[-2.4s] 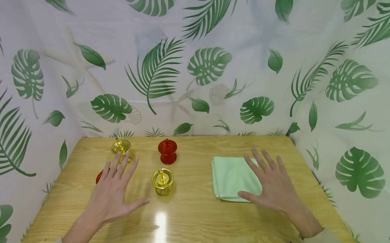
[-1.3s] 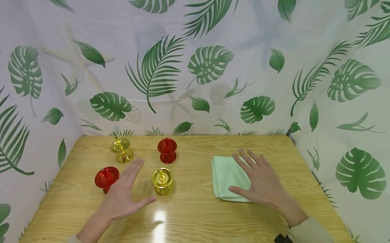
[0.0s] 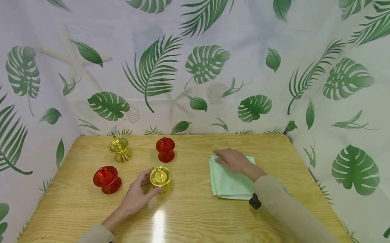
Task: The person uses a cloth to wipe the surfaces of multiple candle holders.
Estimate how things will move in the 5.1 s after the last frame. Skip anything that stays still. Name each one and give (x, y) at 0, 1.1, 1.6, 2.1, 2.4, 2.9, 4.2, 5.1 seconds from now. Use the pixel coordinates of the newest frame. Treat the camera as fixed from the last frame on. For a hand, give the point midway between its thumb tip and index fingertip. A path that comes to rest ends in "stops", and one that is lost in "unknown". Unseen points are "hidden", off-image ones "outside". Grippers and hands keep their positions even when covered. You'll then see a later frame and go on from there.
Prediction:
gold candle holder: (160, 180) (161, 180) (160, 181) (161, 177) (167, 175) (179, 176) (183, 181) (184, 181)
light green cloth: (232, 179) (235, 181) (236, 183) (225, 181) (217, 182) (211, 181) (210, 182) (207, 185)
left hand: (167, 173) (170, 173) (170, 172) (174, 169) (180, 168) (191, 170) (198, 177) (198, 176)
right hand: (219, 153) (224, 158) (229, 157) (227, 154) (221, 155) (211, 157) (198, 178) (201, 178)

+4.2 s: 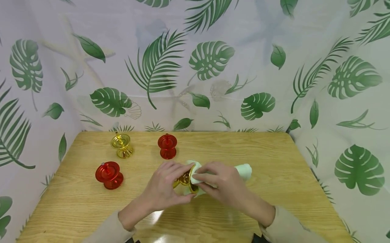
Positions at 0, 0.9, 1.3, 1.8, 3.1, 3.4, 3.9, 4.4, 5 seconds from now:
light green cloth: (213, 180) (210, 183) (214, 191) (213, 192) (213, 197) (213, 197) (215, 198) (207, 196) (203, 205)
right hand: (201, 175) (204, 175) (214, 175) (205, 172) (211, 179) (206, 181) (213, 172) (211, 174) (200, 180)

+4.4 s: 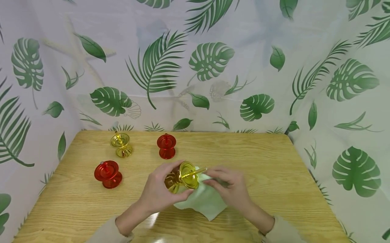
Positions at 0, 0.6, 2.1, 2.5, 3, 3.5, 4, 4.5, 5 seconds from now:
light green cloth: (205, 196) (202, 205) (207, 202) (204, 206) (206, 206) (209, 198) (206, 204) (204, 208) (205, 204)
left hand: (196, 172) (197, 174) stops
right hand: (210, 174) (199, 180) (210, 180) (204, 181) (208, 182) (217, 177) (209, 181) (206, 183) (216, 178)

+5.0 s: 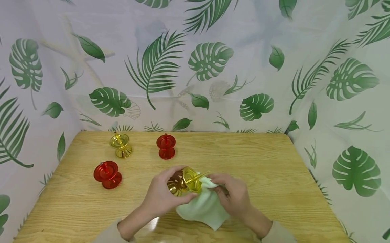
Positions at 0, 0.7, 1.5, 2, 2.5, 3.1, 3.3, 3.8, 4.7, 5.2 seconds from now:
gold candle holder: (184, 182) (182, 177) (192, 177) (191, 175) stops
light green cloth: (205, 204) (205, 198) (209, 195) stops
left hand: (198, 176) (193, 162) (197, 166) (195, 165) stops
right hand: (216, 178) (214, 175) (212, 170) (212, 168) (202, 166) (208, 166) (211, 165) (209, 167) (208, 167) (212, 168)

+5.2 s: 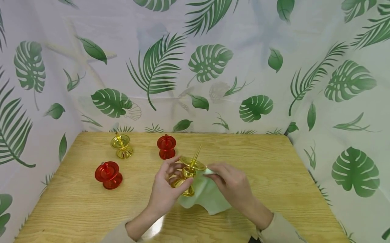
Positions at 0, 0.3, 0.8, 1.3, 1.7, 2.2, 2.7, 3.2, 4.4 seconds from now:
gold candle holder: (188, 175) (189, 174) (188, 175) (195, 187) (197, 193) (199, 193) (192, 188) (192, 188) (194, 191)
light green cloth: (208, 192) (209, 194) (215, 191) (221, 192) (221, 191) (219, 189) (204, 172) (203, 173) (203, 177)
left hand: (195, 164) (197, 163) (197, 170) (203, 183) (204, 190) (205, 189) (200, 183) stops
right hand: (212, 168) (212, 169) (218, 165) (217, 163) (214, 168) (214, 175) (209, 181) (209, 183) (208, 180)

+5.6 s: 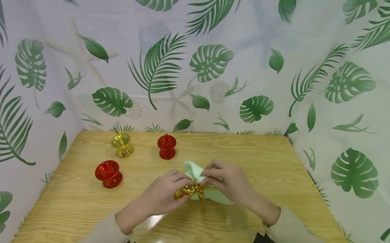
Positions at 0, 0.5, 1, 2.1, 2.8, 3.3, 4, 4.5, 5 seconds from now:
gold candle holder: (192, 190) (190, 182) (187, 164) (197, 168) (195, 167) (195, 168) (198, 169) (197, 171) (194, 168)
light green cloth: (207, 182) (215, 186) (208, 182) (206, 188) (209, 179) (210, 179) (210, 185) (211, 183) (212, 175)
left hand: (198, 185) (197, 180) (195, 160) (201, 160) (199, 158) (199, 159) (200, 159) (202, 160) (199, 158)
right hand: (207, 176) (219, 158) (219, 155) (213, 161) (215, 165) (217, 168) (218, 163) (217, 164) (219, 172)

